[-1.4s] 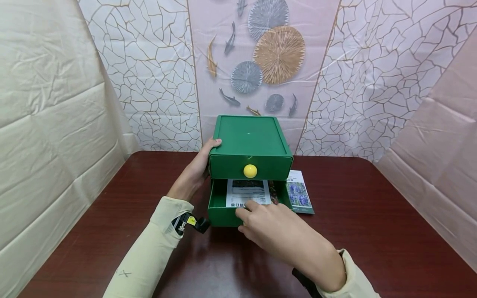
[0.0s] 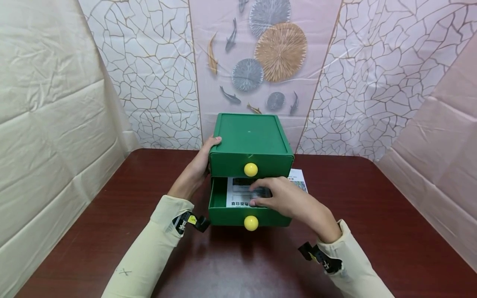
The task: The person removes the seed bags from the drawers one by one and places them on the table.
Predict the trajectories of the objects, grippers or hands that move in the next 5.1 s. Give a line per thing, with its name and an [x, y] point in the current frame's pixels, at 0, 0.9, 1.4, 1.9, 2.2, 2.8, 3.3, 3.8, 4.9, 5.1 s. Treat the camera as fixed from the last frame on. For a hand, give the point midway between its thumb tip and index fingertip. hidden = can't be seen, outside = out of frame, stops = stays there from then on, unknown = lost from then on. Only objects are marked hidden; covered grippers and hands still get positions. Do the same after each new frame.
zinnia seed packet with white back: [247, 193] [248, 200] [247, 199] [247, 199] [247, 199] [247, 199] [247, 194] [247, 190] [244, 184] [242, 184]
right hand: [254, 198] [253, 209] [253, 208] [256, 208] [256, 209] [253, 208] [256, 203] [256, 195] [258, 189] [256, 191]

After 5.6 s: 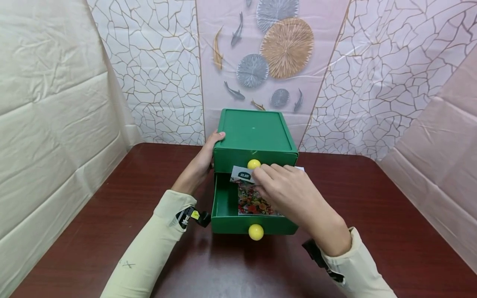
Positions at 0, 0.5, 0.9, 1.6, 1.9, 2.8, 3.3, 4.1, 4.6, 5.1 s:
zinnia seed packet with white back: [248, 175] [257, 189] [260, 195] [269, 201] [271, 196] [281, 195] [287, 181] [287, 169] [294, 167] [303, 166]
right hand: [263, 183] [272, 190] [276, 201] [289, 202] [294, 200] [301, 194] [311, 179] [318, 166] [323, 162] [331, 158]

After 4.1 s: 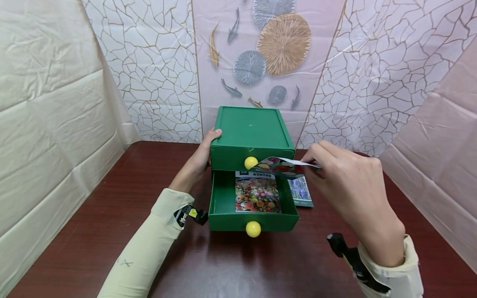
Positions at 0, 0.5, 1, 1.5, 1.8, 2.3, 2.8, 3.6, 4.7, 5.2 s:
zinnia seed packet with white back: hidden hidden [301, 164] [310, 165] [314, 164] [327, 153] [312, 160] [301, 183] [302, 189] [302, 189]
right hand: [314, 163] [319, 160] [327, 155] [334, 153] [339, 153] [348, 152] [328, 155] [307, 185] [303, 181] [317, 154]

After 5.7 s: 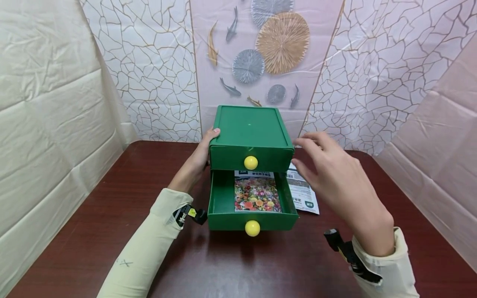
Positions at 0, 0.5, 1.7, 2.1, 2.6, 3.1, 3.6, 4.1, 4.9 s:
mixed wildflower seed packet: [256, 192] [256, 192] [253, 192] [253, 192] [251, 192] [253, 187] [254, 183] [256, 181] [262, 188]
right hand: [298, 154] [279, 195] [257, 202] [259, 198] [257, 204] [262, 198] [268, 191] [272, 184] [284, 186]

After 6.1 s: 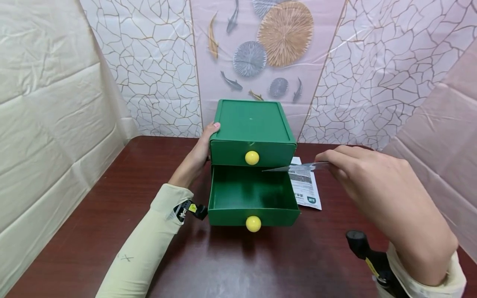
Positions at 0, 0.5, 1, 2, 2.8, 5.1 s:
mixed wildflower seed packet: [296, 168] [306, 164] [317, 162] [317, 178] [302, 176] [301, 176]
right hand: [326, 167] [339, 164] [349, 159] [332, 170] [312, 174] [295, 196]

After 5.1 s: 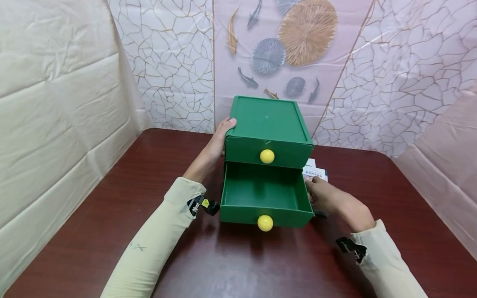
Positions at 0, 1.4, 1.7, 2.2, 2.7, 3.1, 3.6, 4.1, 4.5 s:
green drawer with yellow knob: [266, 201] [266, 201] [266, 201] [266, 200] [266, 201] [265, 200] [263, 198] [264, 192] [264, 187]
mixed wildflower seed packet: [315, 179] [314, 189] stops
right hand: [307, 198] [288, 213] [260, 215] [263, 218] [267, 225] [264, 223] [263, 218] [262, 211] [261, 203]

